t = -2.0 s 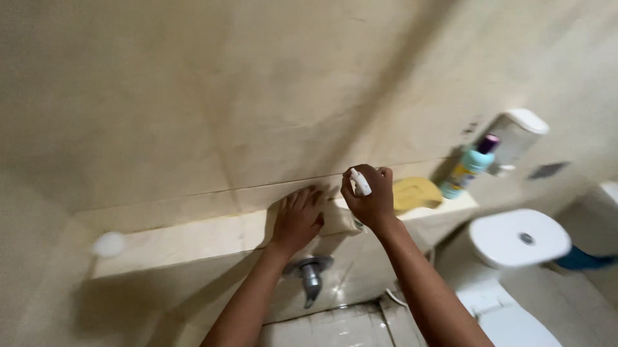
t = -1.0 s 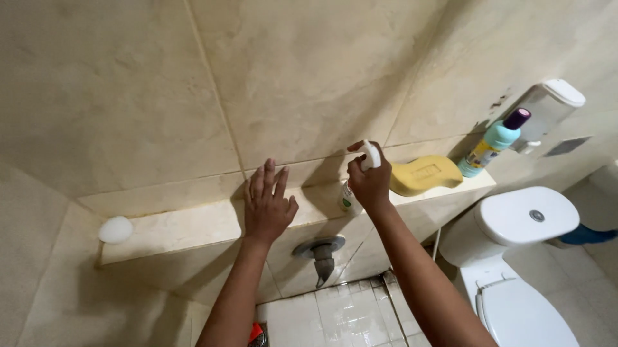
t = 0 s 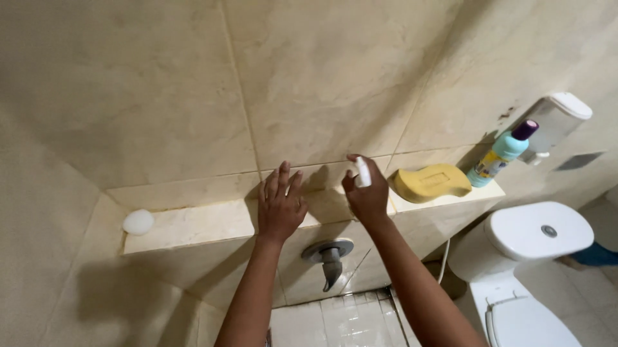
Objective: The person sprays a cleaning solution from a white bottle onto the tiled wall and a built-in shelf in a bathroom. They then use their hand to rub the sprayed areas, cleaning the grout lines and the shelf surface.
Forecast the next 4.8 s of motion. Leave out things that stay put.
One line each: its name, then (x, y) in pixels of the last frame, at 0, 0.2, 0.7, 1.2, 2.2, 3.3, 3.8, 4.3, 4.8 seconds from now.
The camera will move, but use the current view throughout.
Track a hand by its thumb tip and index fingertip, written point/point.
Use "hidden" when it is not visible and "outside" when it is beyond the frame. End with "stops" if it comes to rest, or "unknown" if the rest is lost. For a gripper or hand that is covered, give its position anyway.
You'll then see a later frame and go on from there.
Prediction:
white spray bottle: (363, 177) (332, 197) (373, 188) (415, 176) (349, 209) (412, 167) (365, 193) (348, 193) (387, 197)
right hand: (348, 171)/(352, 155) (315, 191)/(324, 182) (350, 179)/(362, 184) (399, 169)/(410, 174) (340, 211)/(351, 208) (390, 157)/(399, 162) (351, 182)/(362, 189) (332, 187)/(344, 189) (375, 194)/(382, 191)

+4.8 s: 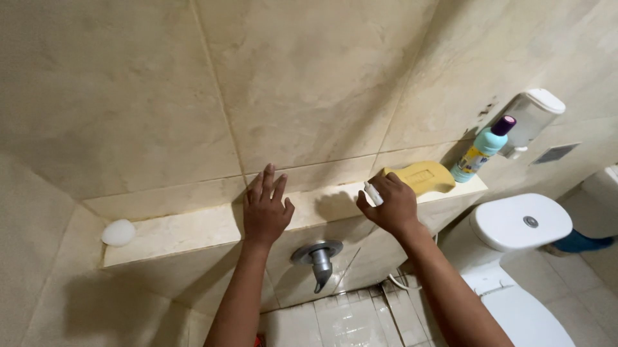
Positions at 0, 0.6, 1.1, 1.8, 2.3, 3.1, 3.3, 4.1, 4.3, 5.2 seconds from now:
white spray bottle: (374, 195) (362, 186) (344, 184) (341, 176) (343, 176) (342, 177) (337, 187) (379, 189) (368, 185) (330, 195)
left hand: (286, 200)/(283, 175) (286, 197)/(282, 175) (285, 198)/(282, 174) (285, 199)/(283, 178) (288, 199)/(283, 177) (290, 188)/(296, 166) stops
right hand: (362, 192)/(368, 189) (347, 177)/(358, 182) (330, 178)/(336, 175) (328, 169)/(330, 165) (330, 168)/(332, 165) (326, 172)/(330, 167) (321, 186)/(326, 176) (361, 188)/(368, 187) (346, 181)/(358, 187) (314, 195)/(328, 203)

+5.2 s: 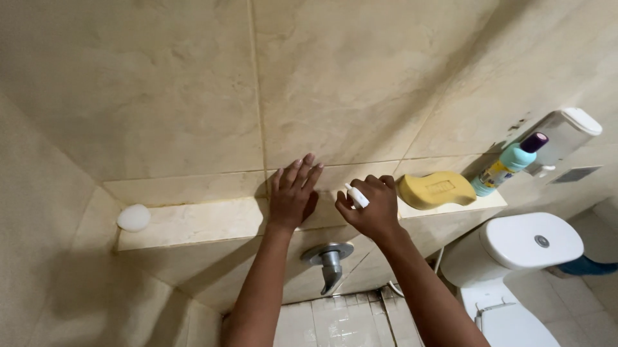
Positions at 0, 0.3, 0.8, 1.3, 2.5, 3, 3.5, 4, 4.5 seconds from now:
white spray bottle: (357, 198) (369, 203) (387, 197) (385, 190) (365, 180) (355, 172) (349, 173) (342, 178) (345, 182)
left hand: (309, 186)/(319, 164) (310, 186)/(320, 164) (311, 187)/(320, 165) (311, 186)/(319, 164) (311, 185)/(320, 163) (310, 188)/(320, 166) (315, 186)/(319, 168) (311, 192)/(310, 174) (311, 194)/(317, 172)
right hand: (340, 196)/(354, 205) (353, 203)/(366, 210) (373, 195)/(385, 191) (373, 183)/(382, 194) (348, 179)/(352, 175) (346, 176)/(349, 165) (343, 180)/(347, 162) (337, 186)/(340, 165) (339, 190)/(341, 173)

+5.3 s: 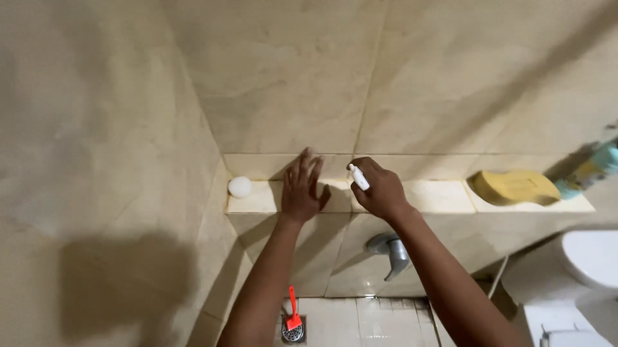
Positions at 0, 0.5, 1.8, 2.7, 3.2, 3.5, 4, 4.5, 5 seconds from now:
white spray bottle: (359, 178) (357, 173) (356, 181) (380, 189) (400, 201) (382, 192) (339, 193) (356, 189) (397, 214)
left hand: (327, 186)/(319, 156) (320, 185)/(313, 154) (318, 183)/(309, 152) (319, 180)/(311, 152) (318, 179)/(311, 150) (315, 178)/(307, 150) (312, 177)/(302, 151) (317, 178)/(308, 152) (319, 179)/(310, 152)
right hand: (354, 183)/(350, 167) (337, 165)/(341, 156) (329, 180)/(342, 179) (359, 187)/(370, 183) (379, 195)/(394, 203) (361, 187)/(372, 189) (320, 190)/(331, 189) (340, 189)/(349, 183) (383, 212)/(392, 215)

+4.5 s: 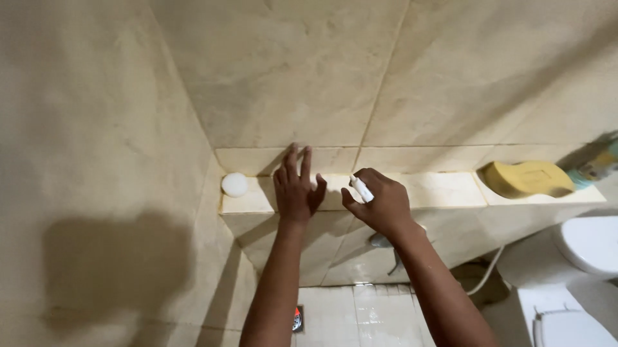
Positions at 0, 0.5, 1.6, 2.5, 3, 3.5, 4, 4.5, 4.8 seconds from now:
white spray bottle: (362, 190) (405, 214) (412, 196) (355, 172) (344, 165) (349, 159) (341, 170) (359, 167) (368, 169)
left hand: (318, 174)/(307, 147) (320, 175)/(311, 146) (320, 174)/(311, 146) (322, 175)/(312, 147) (324, 174)/(310, 148) (324, 173)/(312, 147) (332, 182)/(311, 155) (339, 201)/(319, 170) (345, 205)/(320, 177)
right hand: (345, 190)/(354, 183) (390, 212)/(399, 215) (395, 187)/(405, 196) (337, 167)/(346, 172) (330, 169)/(338, 167) (338, 165)/(341, 159) (338, 180)/(336, 164) (350, 174)/(344, 154) (345, 179)/(347, 163)

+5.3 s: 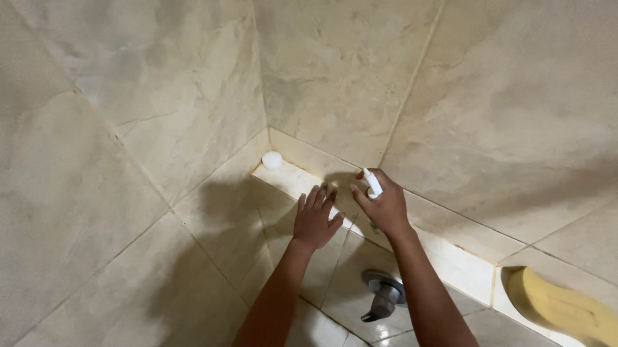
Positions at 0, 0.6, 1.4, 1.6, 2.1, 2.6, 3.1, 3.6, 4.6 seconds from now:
white spray bottle: (373, 186) (384, 185) (381, 194) (383, 202) (377, 206) (379, 210) (385, 207) (380, 201) (345, 184)
left hand: (342, 215)/(332, 189) (342, 213)/(331, 190) (345, 216)/(333, 191) (346, 215)/(333, 190) (346, 214)/(333, 190) (346, 215)/(333, 189) (345, 216)/(333, 190) (345, 217)/(334, 191) (332, 236)/(329, 198)
right hand: (353, 188)/(361, 175) (358, 185)/(371, 178) (361, 195)/(375, 192) (364, 205)/(378, 205) (362, 208)/(373, 197) (365, 208)/(376, 205) (370, 211)/(379, 203) (367, 206)/(375, 195) (330, 186)/(341, 180)

